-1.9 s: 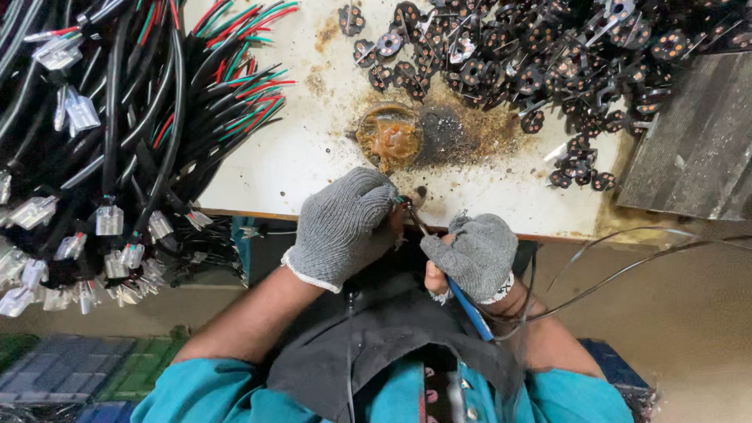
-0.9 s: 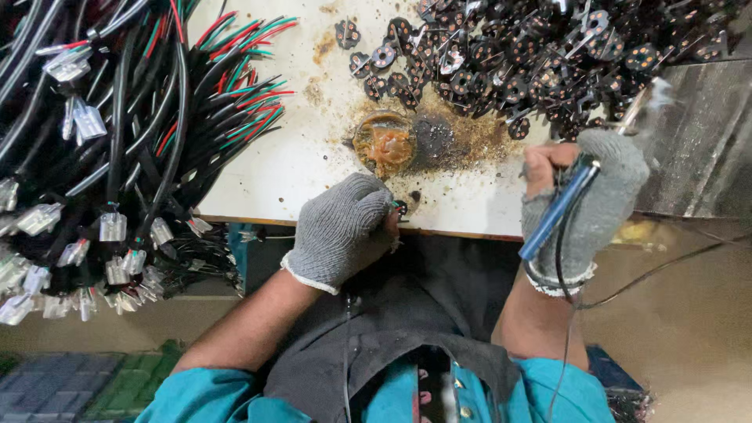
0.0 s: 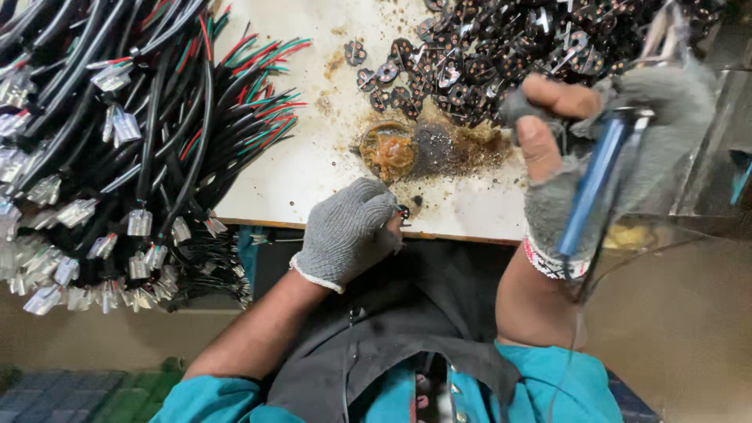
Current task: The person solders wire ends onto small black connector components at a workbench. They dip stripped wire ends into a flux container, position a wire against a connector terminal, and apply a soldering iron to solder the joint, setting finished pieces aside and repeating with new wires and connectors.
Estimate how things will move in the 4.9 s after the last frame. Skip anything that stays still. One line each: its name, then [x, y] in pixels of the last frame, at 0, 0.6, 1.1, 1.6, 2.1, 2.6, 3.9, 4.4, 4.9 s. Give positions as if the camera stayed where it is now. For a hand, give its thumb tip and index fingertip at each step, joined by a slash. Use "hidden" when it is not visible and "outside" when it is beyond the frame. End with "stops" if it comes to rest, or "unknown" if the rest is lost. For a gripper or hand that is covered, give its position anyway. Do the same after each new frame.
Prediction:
blue-handled soldering iron: [613, 132] [544, 190] [511, 225] [463, 215] [462, 255] [460, 239] [479, 238] [468, 229] [521, 255]
black cable with colored wires: [206, 135] [206, 135] [206, 135] [206, 135] [206, 135] [206, 135] [206, 135] [225, 133] [377, 269]
small round black connector: hidden hidden [468, 203] [443, 188] [440, 213] [429, 204] [450, 216] [431, 204] [432, 210]
left hand: [397, 216]/[390, 213] [400, 222]/[393, 217] [401, 222]/[393, 216] [404, 227]/[394, 221] [406, 235]/[397, 225] [404, 231]/[393, 224] [520, 98]/[577, 49] [246, 169]/[229, 151] [372, 277]/[373, 262]
right hand: [514, 123]/[554, 95] [506, 159]/[527, 153] [466, 203]/[486, 180] [442, 202]/[439, 192] [439, 246]/[434, 235] [423, 215]/[439, 228] [455, 229]/[459, 226] [431, 214]/[443, 207] [467, 245]/[466, 241]

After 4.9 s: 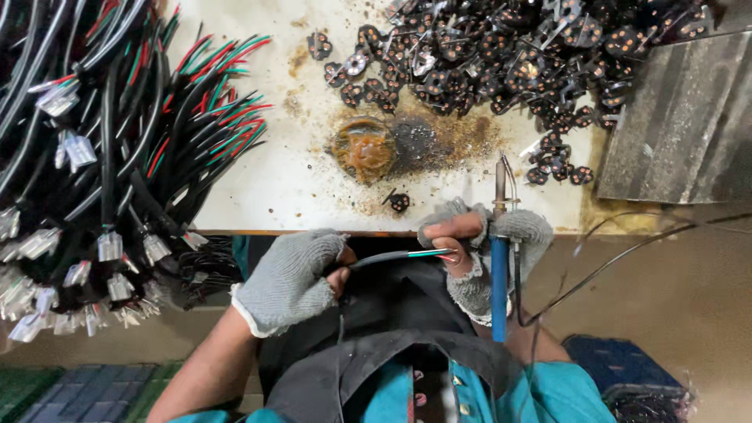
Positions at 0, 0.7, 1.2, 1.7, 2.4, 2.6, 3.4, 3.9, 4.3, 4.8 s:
blue-handled soldering iron: [499, 244] [460, 253] [473, 243] [460, 249] [446, 220] [437, 232] [450, 260] [445, 266] [436, 275] [438, 274]
black cable with colored wires: [358, 262] [377, 243] [379, 246] [376, 247] [325, 182] [322, 200] [381, 216] stops
left hand: [341, 276]/[343, 259] [386, 259]/[389, 230] [388, 252]/[382, 240] [376, 249]/[364, 240] [348, 174]/[337, 172] [343, 201]/[330, 198] [382, 234]/[363, 217] [379, 214]/[363, 213] [376, 218]/[362, 208] [383, 225]/[361, 214]
right hand: [441, 237]/[440, 232] [408, 244]/[411, 242] [415, 241]/[416, 235] [408, 244]/[413, 242] [414, 206]/[423, 212] [399, 219]/[410, 219] [419, 268]/[424, 237] [421, 264]/[421, 246] [411, 261]/[431, 268] [417, 263]/[414, 260]

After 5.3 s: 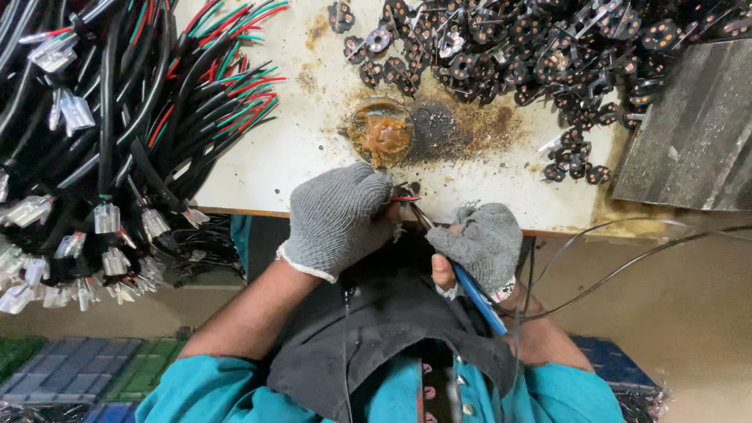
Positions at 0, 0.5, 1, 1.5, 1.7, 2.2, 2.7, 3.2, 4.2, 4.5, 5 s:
blue-handled soldering iron: [454, 264] [442, 264] [441, 265] [487, 233] [467, 220] [474, 206] [470, 259] [476, 244] [480, 236] [489, 236] [482, 236]
black cable with colored wires: [391, 200] [392, 193] [391, 195] [391, 202] [391, 200] [390, 198] [387, 213] [387, 218] [389, 222] stops
left hand: [394, 209]/[381, 202] [396, 208]/[377, 194] [401, 208]/[380, 196] [395, 207]/[376, 203] [397, 210]/[379, 202] [396, 213]/[378, 199] [396, 220]/[390, 189] [389, 220]/[385, 214] [399, 240]/[394, 226] [399, 244]/[396, 231] [406, 242]/[399, 233]
right hand: [433, 259]/[431, 240] [417, 244]/[433, 266] [422, 235]/[430, 260] [451, 229]/[459, 205] [436, 211]/[453, 188] [414, 199]/[427, 192] [414, 245]/[417, 227] [417, 235]/[426, 222] [424, 231]/[440, 224] [428, 231]/[439, 228] [424, 237]/[454, 227]

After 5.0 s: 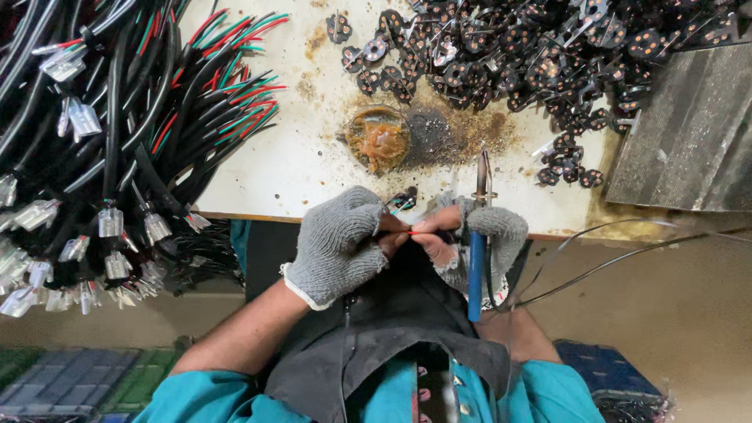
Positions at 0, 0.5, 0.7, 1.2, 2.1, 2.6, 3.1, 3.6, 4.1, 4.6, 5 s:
blue-handled soldering iron: [478, 235] [502, 241] [490, 210] [488, 208] [474, 261] [435, 241] [446, 221] [437, 224] [450, 261] [436, 268] [429, 269]
black cable with colored wires: [385, 228] [330, 209] [320, 148] [320, 140] [370, 243] [386, 231] [385, 204] [386, 203] [383, 198] [379, 197] [377, 194]
small round black connector: [404, 201] [334, 175] [325, 104] [328, 98] [402, 223] [402, 227] [400, 198] [399, 198] [395, 195] [390, 193] [387, 190]
left hand: [403, 242]/[396, 233] [357, 208]/[345, 207] [347, 151]/[330, 150] [346, 142]/[331, 141] [390, 270]/[378, 261] [389, 244]/[379, 234] [387, 221]/[380, 205] [390, 213]/[379, 206] [388, 205]/[378, 200] [386, 206]/[375, 202] [384, 204]/[368, 202]
right hand: [421, 237]/[451, 226] [436, 220]/[443, 217] [437, 190]/[448, 185] [436, 190]/[453, 191] [425, 240]/[428, 217] [413, 228]/[406, 220] [411, 220]/[409, 199] [403, 219]/[406, 204] [419, 267]/[429, 231] [419, 255]/[417, 247] [411, 251]/[430, 268]

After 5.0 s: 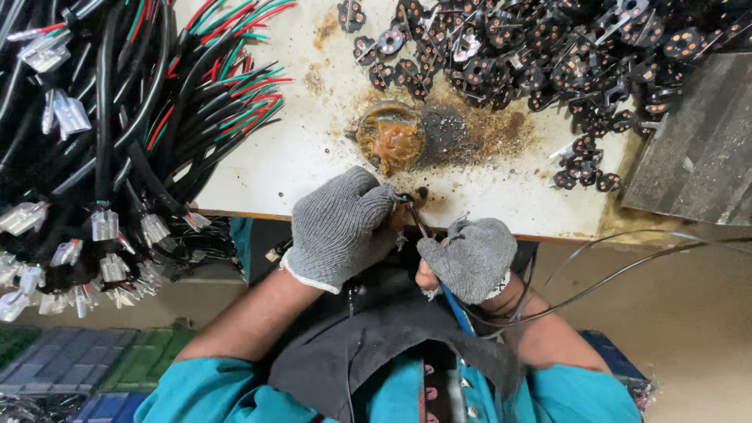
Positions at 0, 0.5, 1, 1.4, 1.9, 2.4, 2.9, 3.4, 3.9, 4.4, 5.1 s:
blue-handled soldering iron: [439, 273] [456, 278] [446, 281] [443, 279] [471, 280] [623, 185] [531, 234] [475, 208] [448, 255] [479, 266] [495, 271]
black cable with colored wires: [394, 202] [397, 212] [397, 212] [397, 209] [396, 215] [396, 212] [398, 214] [398, 212] [397, 215] [398, 214] [373, 247]
small round black connector: [404, 199] [408, 210] [408, 209] [408, 206] [407, 212] [406, 211] [408, 212] [408, 211] [407, 214] [408, 213] [434, 203]
small round black connector: hidden hidden hidden hidden hidden [569, 171] [453, 210] [447, 187] [437, 198] [444, 204] [444, 204]
left hand: [400, 212]/[384, 210] [398, 223]/[387, 218] [400, 218]/[387, 219] [400, 213]/[385, 216] [398, 221]/[385, 221] [398, 218]/[385, 220] [399, 223]/[388, 224] [400, 217]/[386, 219] [400, 218]/[385, 221] [398, 217]/[386, 222] [350, 257]/[346, 239]
right hand: [421, 254]/[440, 271] [437, 269]/[434, 250] [422, 252]/[442, 267] [422, 259]/[443, 275] [436, 276]/[444, 256] [553, 174]/[631, 163] [473, 208]/[506, 194] [452, 211]/[456, 194] [427, 243]/[433, 223] [443, 236]/[439, 218] [445, 237]/[446, 229]

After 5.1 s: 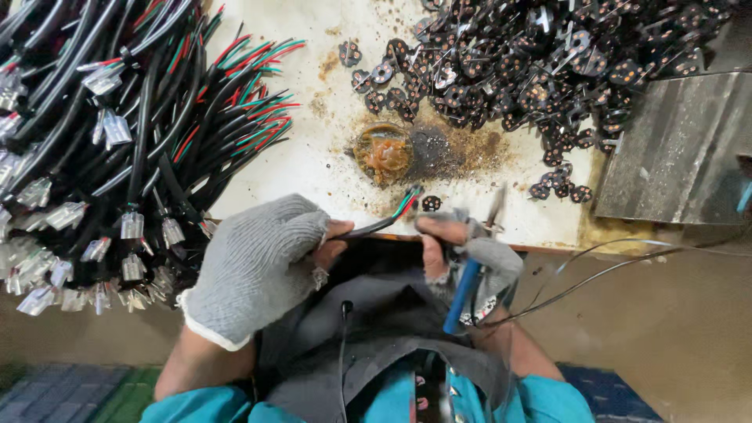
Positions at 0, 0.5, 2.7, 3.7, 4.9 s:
blue-handled soldering iron: [476, 261] [458, 239] [445, 228] [488, 254] [459, 274]
small round black connector: [431, 203] [425, 208] [411, 205] stops
black cable with colored wires: [141, 135] [141, 135] [141, 135] [381, 253] [359, 251]
left hand: [342, 240]/[338, 224] [376, 333]/[386, 291] outside [334, 295]/[333, 274] [385, 278]/[391, 252]
right hand: [429, 232]/[430, 223] [438, 220]/[441, 226] [416, 217]/[414, 200] [431, 261]/[438, 238] [435, 275]/[417, 261]

